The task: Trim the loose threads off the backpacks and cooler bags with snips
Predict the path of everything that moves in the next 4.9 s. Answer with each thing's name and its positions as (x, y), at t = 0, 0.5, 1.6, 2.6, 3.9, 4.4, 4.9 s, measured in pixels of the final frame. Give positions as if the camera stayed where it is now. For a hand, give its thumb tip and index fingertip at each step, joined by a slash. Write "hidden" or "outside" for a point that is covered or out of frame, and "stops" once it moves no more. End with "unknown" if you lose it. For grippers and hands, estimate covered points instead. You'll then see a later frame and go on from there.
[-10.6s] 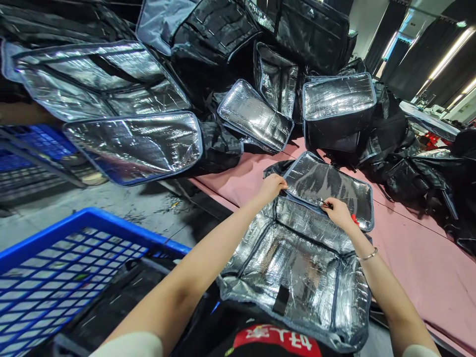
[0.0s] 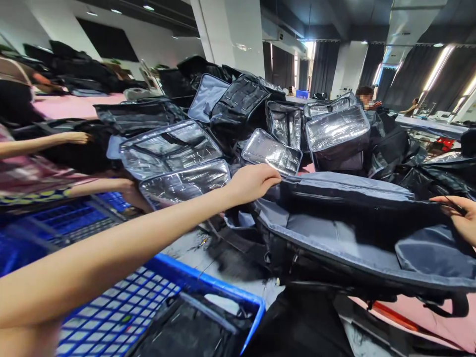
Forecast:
black cooler backpack with silver and grey lining: (364, 243) (355, 230) (361, 248) (351, 241) (353, 247) stops
red-handled thread snips: (457, 209) (444, 225) (394, 252) (313, 173) (307, 189) stops
left hand: (279, 181)/(279, 183) (293, 176)/(289, 181) (288, 176)/(289, 175) (293, 185)/(291, 184) (294, 175)/(286, 183) stops
right hand: (441, 213)/(434, 200) (398, 222)/(375, 211) (354, 286)/(344, 301) (306, 173)/(309, 178) (303, 191)/(306, 187) stops

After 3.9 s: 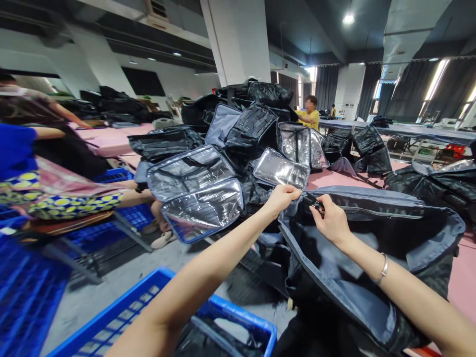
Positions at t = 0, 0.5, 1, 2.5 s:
red-handled thread snips: (318, 205) (318, 206) (318, 204) (333, 201)
right hand: (313, 208)/(316, 204) (313, 208)/(315, 204) (314, 207)/(316, 203) (324, 200)/(329, 197)

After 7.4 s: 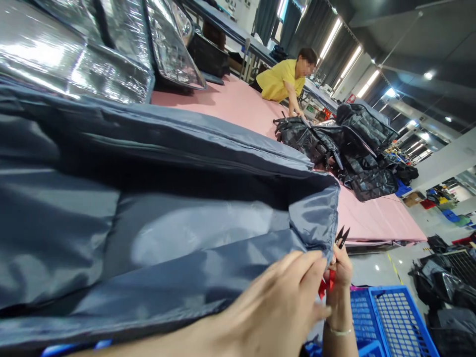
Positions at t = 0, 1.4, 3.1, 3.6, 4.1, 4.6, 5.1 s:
black cooler backpack with silver and grey lining: (171, 223) (167, 217) (213, 238) (240, 206) (245, 207) (241, 209) (242, 209)
red-handled thread snips: (337, 250) (326, 258) (340, 186) (330, 174) (319, 168) (294, 152) (295, 150)
left hand: (326, 293)/(335, 270) (304, 259)/(310, 255) unknown
right hand: (331, 244)/(333, 252) (318, 254)/(321, 257) (323, 196)/(324, 183) (317, 170)/(318, 176) (298, 163)/(299, 162) (279, 156)/(282, 159) (281, 150)/(285, 156)

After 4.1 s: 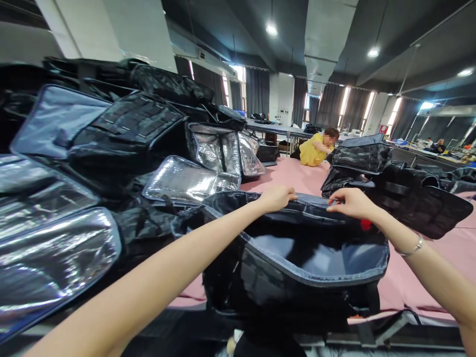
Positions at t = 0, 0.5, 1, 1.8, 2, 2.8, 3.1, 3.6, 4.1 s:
red-handled thread snips: (350, 208) (324, 200) (323, 198) (336, 203) (335, 203) (338, 204) (317, 204) (319, 204) (324, 203)
left hand: (296, 196)/(293, 201) (298, 203)/(296, 204) (299, 208)/(299, 210) (294, 208)/(299, 212) (295, 207)/(297, 211) (294, 199)/(294, 203) (293, 201)/(296, 205) (292, 201)/(296, 201) (301, 207)/(299, 203)
right hand: (328, 209)/(330, 207) (312, 207)/(315, 208) (312, 202)/(318, 205) (315, 205)/(314, 206) (314, 204)/(314, 206) (316, 206)/(312, 206) (312, 206)/(309, 203) (310, 203)/(308, 202) (325, 203)/(321, 201)

